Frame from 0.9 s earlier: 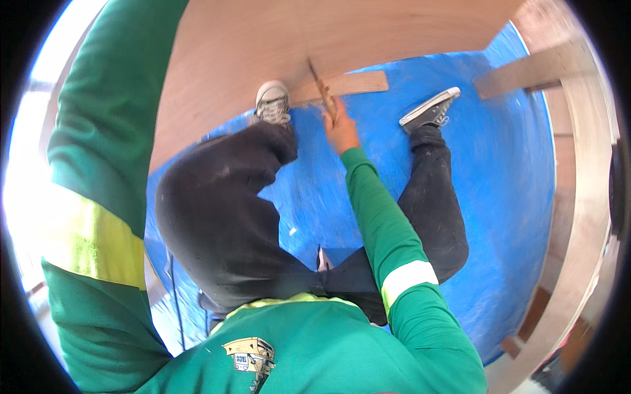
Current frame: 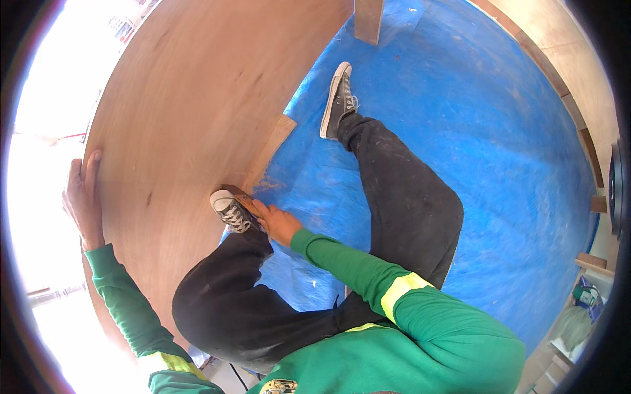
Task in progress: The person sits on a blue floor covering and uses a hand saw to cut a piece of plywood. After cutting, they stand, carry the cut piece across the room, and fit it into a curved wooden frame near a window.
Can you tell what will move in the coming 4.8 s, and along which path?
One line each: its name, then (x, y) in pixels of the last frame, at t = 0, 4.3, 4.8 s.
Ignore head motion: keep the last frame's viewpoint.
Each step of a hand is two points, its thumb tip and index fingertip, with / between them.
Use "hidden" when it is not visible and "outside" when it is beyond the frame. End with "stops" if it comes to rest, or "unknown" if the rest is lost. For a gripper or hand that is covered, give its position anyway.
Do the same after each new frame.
hand saw with wooden handle: (242, 200) (271, 199) (287, 210)
right hand: (259, 220)/(257, 200) (301, 222)/(300, 209) (320, 235)/(317, 218)

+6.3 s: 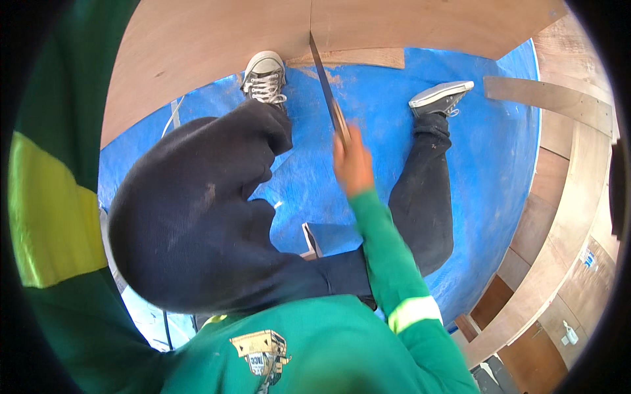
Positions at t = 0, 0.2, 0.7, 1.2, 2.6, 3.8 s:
hand saw with wooden handle: (328, 94) (342, 125) (343, 135) (344, 135) (322, 72) (332, 107)
long plywood panel: (197, 44) (186, 60) (187, 61) (198, 48) stops
left hand: (216, 292)/(206, 177) (342, 135)/(357, 55) (311, 184)/(333, 102) (292, 202)/(318, 123) (300, 74)/(308, 13) outside
right hand: (338, 141)/(348, 127) (352, 178)/(361, 162) (353, 188)/(363, 171) (353, 187)/(363, 170) (326, 103)/(334, 93) (345, 154)/(353, 141)

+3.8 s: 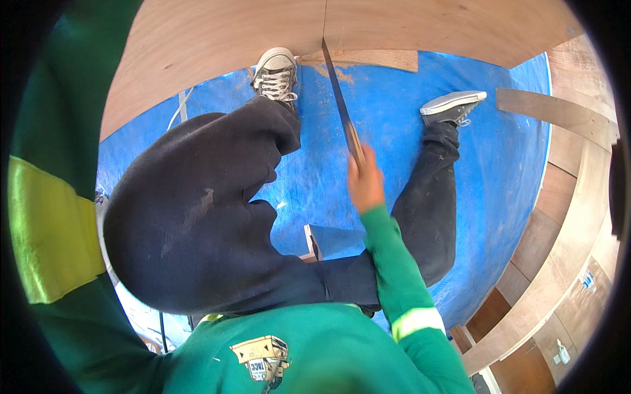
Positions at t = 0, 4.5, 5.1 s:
right hand: (353, 158)/(362, 145) (344, 146)/(352, 136) (339, 148)/(349, 136)

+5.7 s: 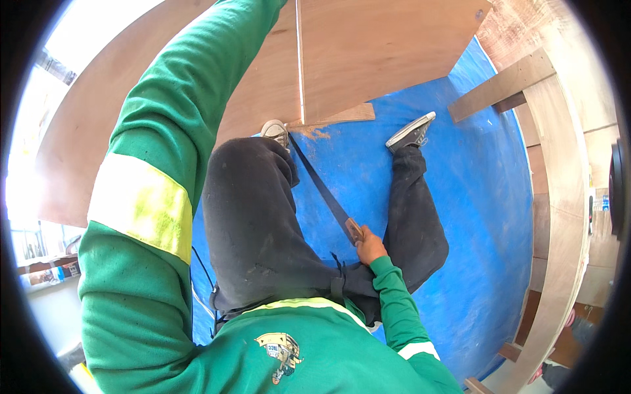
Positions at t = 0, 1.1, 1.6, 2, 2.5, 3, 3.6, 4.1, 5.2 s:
hand saw with wooden handle: (328, 197) (510, 202) (408, 290) (407, 296) (401, 323) stops
long plywood panel: (104, 118) (91, 129) (113, 124) (120, 133) (146, 111) (159, 120) (143, 122) (139, 123) (169, 98)
short plywood piece: (385, 49) (390, 42) (389, 43) (384, 42) (384, 49) (415, 66) (455, 93) (472, 104) (461, 126)
left hand: outside outside outside outside (381, 3)/(363, 2) (363, 60)/(378, 37) (374, 55)/(368, 27) (372, 44)/(366, 17) (128, 72)/(112, 64)
right hand: (359, 243)/(361, 231) (474, 279)/(478, 269) (400, 300)/(415, 293) (396, 280)/(404, 273) (420, 34)/(447, 13) (417, 47)/(461, 43) (507, 123)/(514, 102) (529, 171)/(539, 172) outside

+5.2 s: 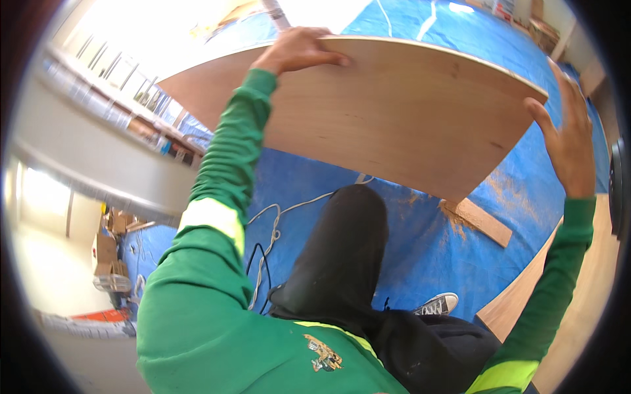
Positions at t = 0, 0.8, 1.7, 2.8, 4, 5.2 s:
long plywood panel: (370, 113) (289, 68) (248, 113) (296, 170) (125, 340) (136, 393)
left hand: (347, 65)/(331, 43) (349, 83)/(335, 71) (230, 97)/(239, 104) (372, 106)/(417, 136) (122, 333)/(137, 334) outside
right hand: (540, 100)/(554, 67) (507, 122)/(517, 110) (363, 118)/(374, 115) unknown

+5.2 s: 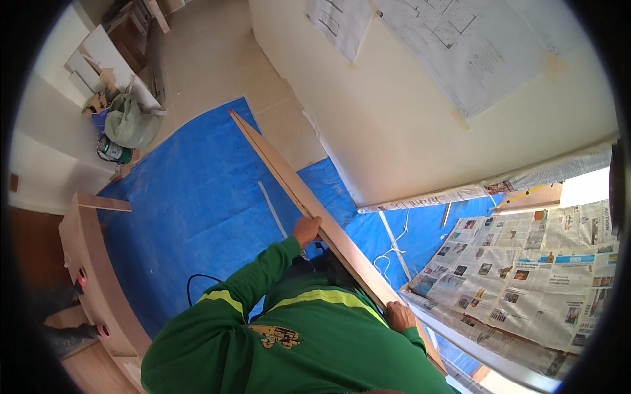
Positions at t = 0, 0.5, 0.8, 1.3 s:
long plywood panel: (325, 225) (321, 178) (318, 152) (308, 126)
left hand: (320, 217)/(321, 225) (304, 153)/(304, 161) (291, 115)/(291, 122) (285, 81)/(283, 86)
right hand: (386, 311)/(389, 311) (361, 248)/(363, 250) (344, 198)/(344, 201) (318, 147)/(318, 149)

